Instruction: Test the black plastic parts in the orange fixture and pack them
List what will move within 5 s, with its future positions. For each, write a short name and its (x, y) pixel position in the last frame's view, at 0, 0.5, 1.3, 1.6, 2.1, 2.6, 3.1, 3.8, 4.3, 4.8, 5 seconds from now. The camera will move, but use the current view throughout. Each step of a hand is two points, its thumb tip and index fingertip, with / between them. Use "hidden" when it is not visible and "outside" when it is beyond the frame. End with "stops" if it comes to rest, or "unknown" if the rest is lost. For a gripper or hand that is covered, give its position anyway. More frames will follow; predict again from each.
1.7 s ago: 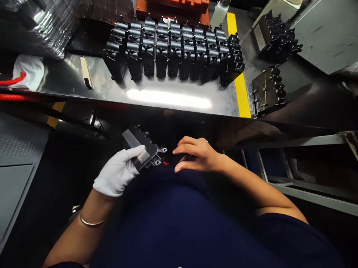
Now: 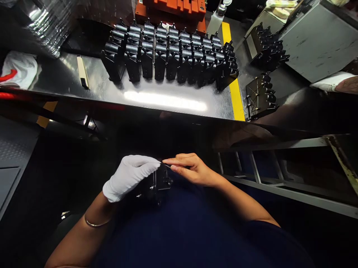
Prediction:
black plastic housing: (157, 183) (157, 181) (159, 181) (158, 178) (159, 174) (161, 175) (157, 188) (156, 176) (158, 174) (159, 176) (159, 178)
thin deburring knife: (169, 166) (167, 159) (168, 170) (173, 166) (180, 162) (184, 152) (180, 161) (167, 165) (168, 168) (179, 174) (173, 171)
left hand: (161, 164)/(160, 167) (158, 162)/(157, 165) (157, 164)/(156, 167) (156, 161)/(155, 165) (156, 157)/(154, 162) (155, 158)/(153, 166) (161, 167)/(153, 175) (154, 156)/(150, 165) (155, 155)/(153, 165) stops
right hand: (172, 168)/(161, 163) (173, 159)/(173, 168) (170, 170)/(175, 180) (176, 163)/(178, 173) (172, 168)/(170, 166) (170, 155)/(168, 155) (164, 170)/(162, 171) (171, 162)/(173, 172) (172, 167)/(173, 174) (181, 183)/(180, 182) (166, 191)/(179, 176)

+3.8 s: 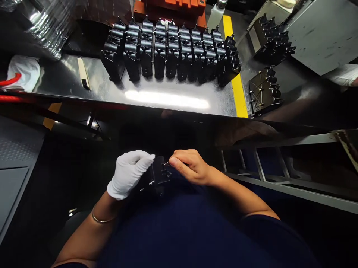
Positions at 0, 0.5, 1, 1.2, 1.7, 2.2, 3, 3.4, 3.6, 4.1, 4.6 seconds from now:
black plastic housing: (158, 174) (159, 173) (161, 174) (161, 175) (158, 165) (155, 160) (156, 160) (157, 159) (160, 162) (161, 162) (158, 145)
thin deburring knife: (168, 163) (169, 166) (180, 172) (174, 169) (173, 159) (169, 150) (170, 152) (169, 156) (173, 163) (203, 148) (187, 138)
left hand: (155, 154)/(151, 163) (156, 154)/(154, 163) (157, 158)/(154, 167) (158, 156)/(155, 164) (154, 145)/(150, 159) (151, 134)/(153, 149) (152, 135)/(153, 150) (149, 136)/(149, 153) (154, 140)/(150, 156) (153, 141)/(149, 154) (165, 156)/(166, 147)
right hand: (171, 160)/(174, 170) (172, 165)/(174, 173) (182, 181)/(181, 180) (167, 189)/(180, 174) (165, 174)/(179, 164) (177, 149)/(176, 156) (171, 155)/(173, 161) (173, 159)/(175, 166) (176, 168)/(184, 177) (166, 188)/(187, 173) (176, 137)/(170, 136)

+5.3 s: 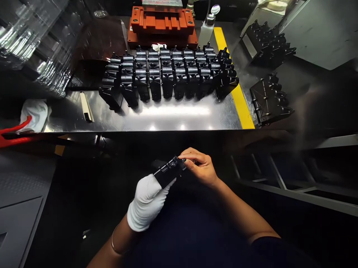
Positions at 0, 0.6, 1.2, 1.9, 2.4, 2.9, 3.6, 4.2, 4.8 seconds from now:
black plastic housing: (169, 172) (163, 164) (261, 65) (232, 78) stops
black plastic housing: (270, 100) (270, 100) (265, 107) (259, 116) (162, 150) (158, 155) stops
thin deburring knife: (195, 162) (188, 175) hidden hidden (189, 118) (205, 126) (208, 129) (211, 130) (211, 134)
left hand: (170, 181)/(178, 171) (166, 161)/(166, 156) (145, 151)/(148, 148) (168, 151)/(170, 152) (161, 150)/(160, 142) (155, 156)/(156, 145) stops
right hand: (183, 162)/(177, 160) (176, 184)/(171, 159) (256, 79)/(264, 76) (267, 122)/(268, 125) (187, 120)/(185, 124) (168, 123)/(174, 128) (171, 130)/(176, 134) (172, 138)/(178, 141) (173, 137)/(178, 141)

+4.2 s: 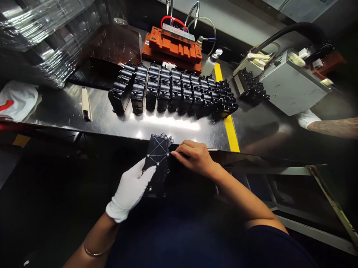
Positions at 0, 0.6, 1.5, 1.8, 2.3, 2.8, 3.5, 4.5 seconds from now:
black plastic housing: (157, 165) (157, 165) (159, 164) (158, 164) (159, 172) (172, 185) (150, 186) (141, 195)
thin deburring knife: (210, 150) (210, 153) (211, 158) (211, 166) (181, 151) (191, 195) (176, 168) (198, 201)
left hand: (156, 166)/(154, 156) (156, 166)/(155, 157) (158, 165)/(155, 156) (157, 165)/(156, 156) (158, 173)/(157, 161) (156, 193)/(157, 178) (144, 177)/(145, 172) (141, 179)/(143, 174)
right hand: (173, 151)/(178, 154) (174, 151)/(177, 155) (176, 152)/(178, 157) (177, 154)/(178, 160) (182, 152)/(182, 156) (173, 171)/(176, 177) (177, 170)/(174, 171) (171, 179)/(169, 185)

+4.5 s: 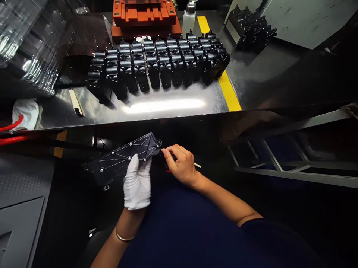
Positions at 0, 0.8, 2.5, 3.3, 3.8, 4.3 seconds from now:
black plastic housing: (124, 159) (133, 158) (123, 161) (105, 169) (103, 172) (101, 174)
thin deburring knife: (195, 164) (200, 157) (173, 153) (136, 158) (134, 164) (143, 152)
right hand: (164, 149)/(165, 156) (170, 144)/(170, 150) (155, 165)/(153, 150) (140, 161)/(137, 161) (139, 166)/(136, 166) (146, 157)/(144, 156)

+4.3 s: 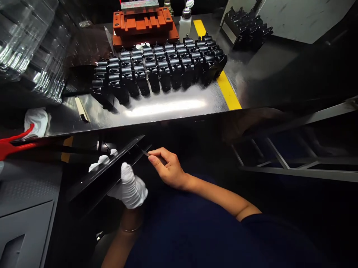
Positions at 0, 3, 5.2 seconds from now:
black plastic housing: (107, 176) (112, 167) (141, 180)
thin deburring knife: (145, 153) (159, 152) (181, 151)
left hand: (126, 165)/(94, 163) (116, 160)/(120, 155) (136, 162)/(155, 167)
right hand: (149, 158)/(147, 158) (158, 151)/(160, 156) (147, 171)/(139, 160)

